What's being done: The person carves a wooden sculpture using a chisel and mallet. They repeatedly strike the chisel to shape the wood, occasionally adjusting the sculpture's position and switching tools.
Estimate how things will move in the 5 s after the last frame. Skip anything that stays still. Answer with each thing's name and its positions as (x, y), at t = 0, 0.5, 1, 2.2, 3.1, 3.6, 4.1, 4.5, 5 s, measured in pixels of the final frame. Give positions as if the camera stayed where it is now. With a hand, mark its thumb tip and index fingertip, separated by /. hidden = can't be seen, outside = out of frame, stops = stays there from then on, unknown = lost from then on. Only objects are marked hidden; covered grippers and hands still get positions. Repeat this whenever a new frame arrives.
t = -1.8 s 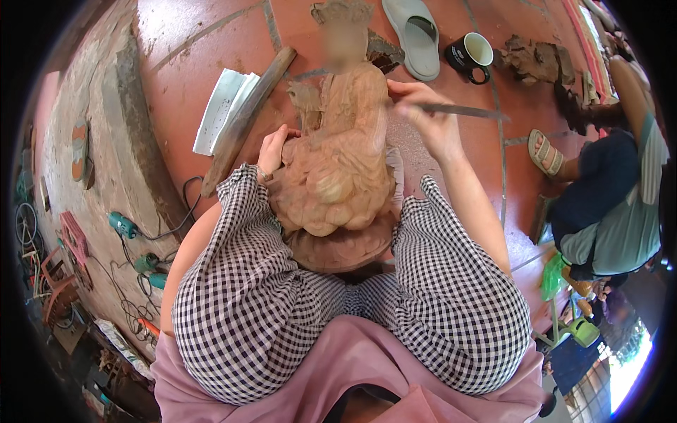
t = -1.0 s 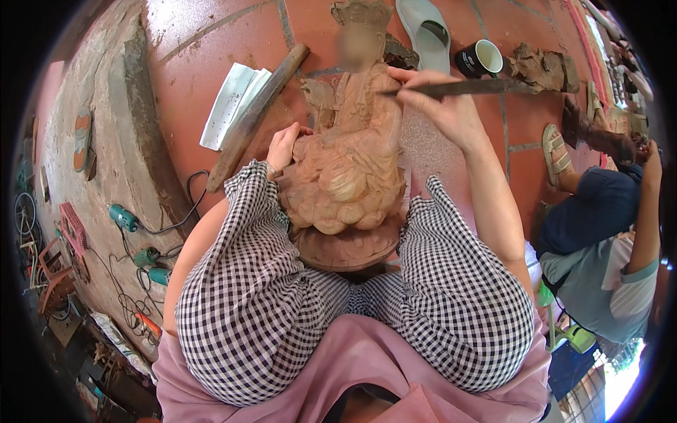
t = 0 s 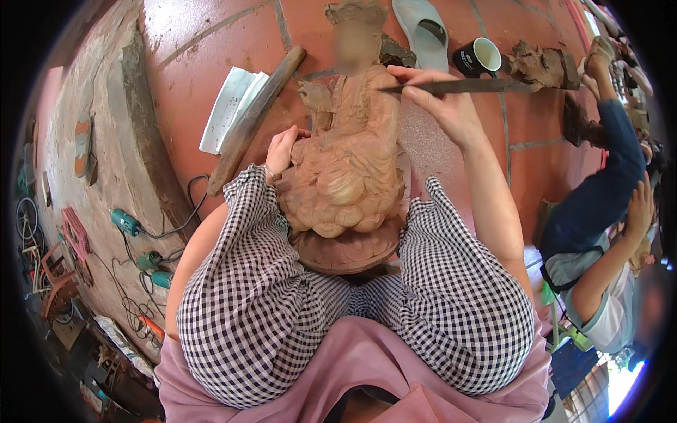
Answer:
carved wooden statue: (345, 159) (337, 154) (329, 154) (342, 153) (342, 153) (339, 153) (342, 153) stops
flat steel carving knife: (455, 87) (444, 116) (445, 107) (452, 71) (441, 108) (444, 98) (453, 101) (451, 111) (453, 96)
right hand: (403, 97)/(403, 88) (402, 121)/(399, 119) (399, 110)/(399, 108) (396, 76)/(404, 77) (385, 96)/(390, 92) (390, 87)/(396, 84) (387, 88)/(395, 91) (389, 95)/(393, 92) (399, 91)/(397, 86)

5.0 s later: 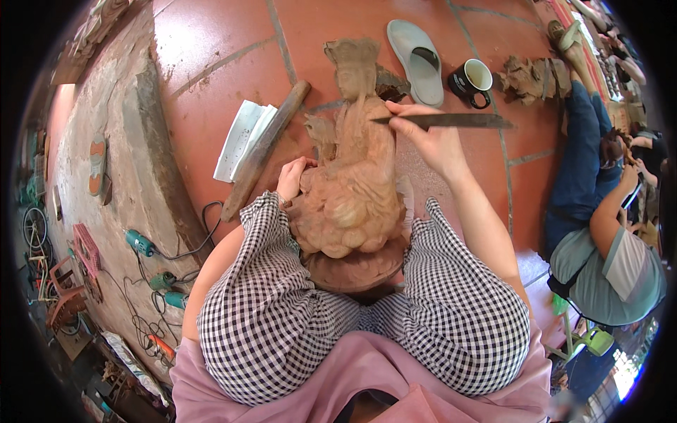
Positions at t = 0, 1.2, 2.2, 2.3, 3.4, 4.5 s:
carved wooden statue: (351, 180) (350, 180) (351, 178) (353, 176) (314, 182) (314, 182)
flat steel carving knife: (444, 121) (438, 109) (435, 143) (451, 131) (376, 123) (251, 130)
left hand: (302, 156)/(316, 164) (302, 156)/(316, 165) (306, 159)/(316, 167) (308, 159)/(317, 166) (387, 143)/(388, 161) (251, 146)/(245, 130)
right hand: (395, 120)/(393, 115) (396, 117)/(397, 111) (386, 131)/(392, 128) (396, 122)/(399, 124) (386, 161)/(379, 165) (383, 152)/(385, 164)

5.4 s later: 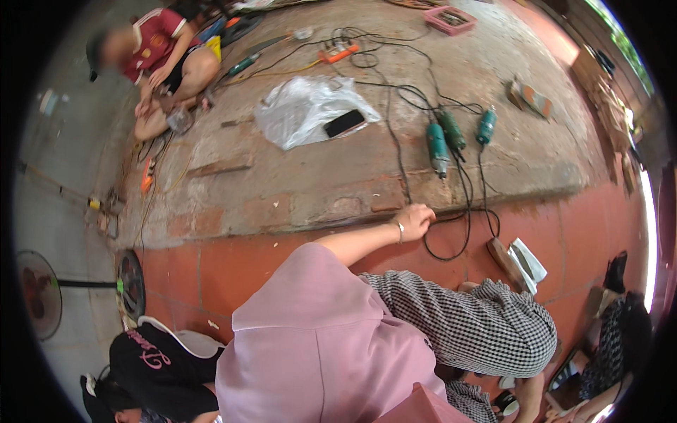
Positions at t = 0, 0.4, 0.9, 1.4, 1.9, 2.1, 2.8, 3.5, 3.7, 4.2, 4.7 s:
wooden-handled chisel: (235, 123) (235, 123) (235, 123) (235, 123) (235, 123) (235, 123) hidden hidden hidden (559, 189) (651, 271)
translucent white plastic bag: (307, 110) (307, 110) (307, 110) (307, 110) (307, 110) (307, 110) (307, 110) (307, 110) (316, 95) (380, 102) (380, 102)
left hand: (427, 222)/(430, 219) (380, 199)/(380, 197) (273, 142)/(272, 141) (258, 133)/(251, 128) (263, 132)/(253, 127) (264, 126)/(256, 122) (276, 125)/(269, 121) (283, 121)/(278, 120) (312, 118)/(313, 118) (536, 214)/(540, 212) (603, 256)/(605, 248)
right hand: (519, 368)/(526, 355) (511, 382)/(518, 377) (492, 404)/(498, 399) outside outside outside outside outside outside outside outside

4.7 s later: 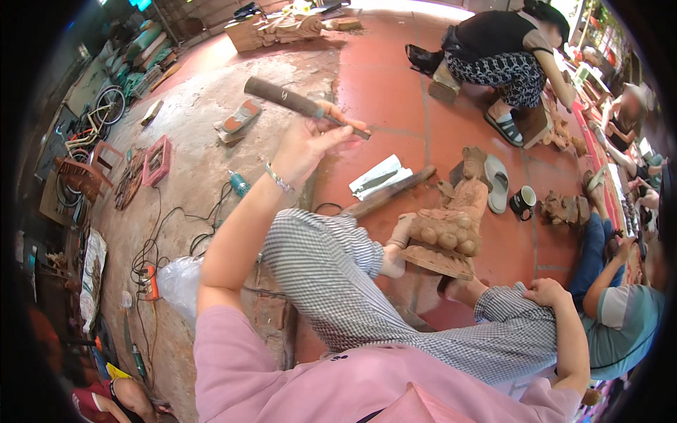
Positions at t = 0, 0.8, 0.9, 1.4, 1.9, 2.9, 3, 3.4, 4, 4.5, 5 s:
long wooden mallet club: (389, 192) (389, 194) (390, 193) (438, 149) (488, 244) (499, 225) (495, 224) (507, 212) (489, 221) (490, 243) (482, 250)
wooden-handled chisel: (301, 106) (387, 190) (386, 185) (432, 151) (478, 232) (469, 225) (463, 223) (451, 201) (463, 222) (463, 235) hidden
left hand: (347, 125)/(342, 119) (373, 212)/(363, 199) (374, 209)/(363, 199) (421, 188)/(409, 171) (475, 268)/(467, 260) (426, 232)/(427, 213) (424, 235)/(425, 217) (435, 231)/(435, 228) (444, 242)/(443, 236) (443, 245)/(443, 240) (443, 247)/(446, 240)
right hand: (523, 294)/(529, 290) (511, 293)/(513, 287) (508, 292)/(510, 283) (505, 234)/(502, 211) (496, 252)/(499, 240) (510, 249)/(521, 230) (510, 249)/(520, 231) (523, 259)/(533, 235) (515, 266)/(523, 237) (523, 268)/(529, 237) (522, 270)/(526, 239)

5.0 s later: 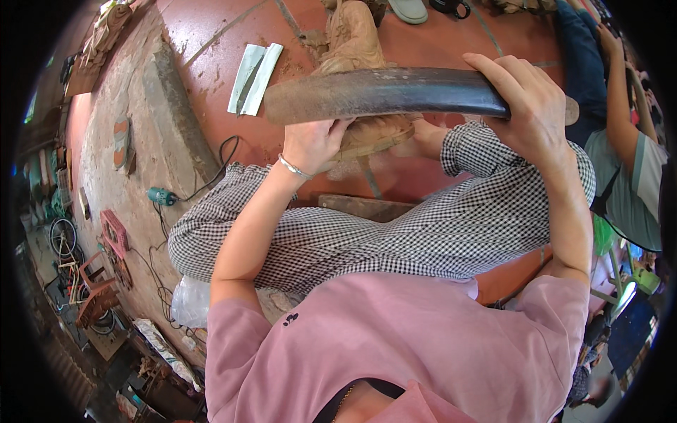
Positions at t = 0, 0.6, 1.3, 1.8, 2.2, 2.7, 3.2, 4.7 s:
long wooden mallet club: (413, 90) (408, 84) (405, 100) (413, 97) (422, 133) (441, 115) (428, 119) (454, 31)
left hand: (351, 116)/(349, 104) (342, 116)/(340, 103) (347, 123)/(349, 106) (340, 119)/(344, 103) (358, 128)/(354, 117) (347, 131)/(349, 116) (347, 132)/(353, 120) (315, 100)/(308, 98)
right hand: (490, 104)/(470, 54) (481, 108)/(466, 52) (474, 109)/(467, 57) (476, 108)/(463, 57) (486, 116)/(472, 74) (472, 118)/(464, 75) (468, 124)/(466, 74) (498, 95)/(490, 48)

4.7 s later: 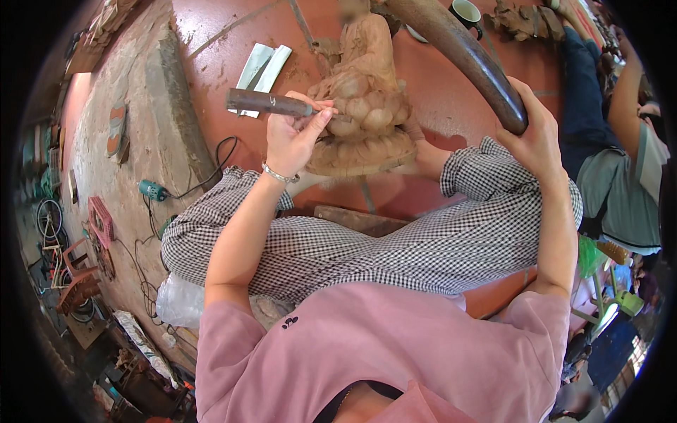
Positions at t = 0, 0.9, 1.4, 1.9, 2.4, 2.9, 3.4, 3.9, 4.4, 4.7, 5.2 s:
long wooden mallet club: (471, 58) (288, 29) (347, 28) (473, 26) (425, 32) (490, 44) (497, 51) (504, 58) (496, 59) (448, 48) (428, 57)
wooden-handled chisel: (277, 105) (291, 87) (296, 85) (318, 77) (337, 85) (309, 79) (313, 78) (315, 71) (327, 70) (329, 75) (312, 83)
left hand: (325, 111)/(318, 107) (335, 109)/(326, 101) (341, 110)/(333, 106) (352, 114)/(343, 109) (356, 119)/(343, 113) (344, 114)/(337, 106) (346, 113)/(340, 104) (349, 109)/(342, 99) (355, 113)/(345, 101) (354, 114)/(345, 101) (347, 112)/(339, 106)
right hand: (504, 124)/(503, 79) (446, 2)/outside (443, 28)/outside (491, 51)/outside (521, 81)/(471, 15) (511, 87)/(508, 25) (513, 102)/(518, 31) (518, 108)/(512, 20) (507, 97)/(502, 21) (510, 99)/(495, 33) (514, 109)/(495, 43)

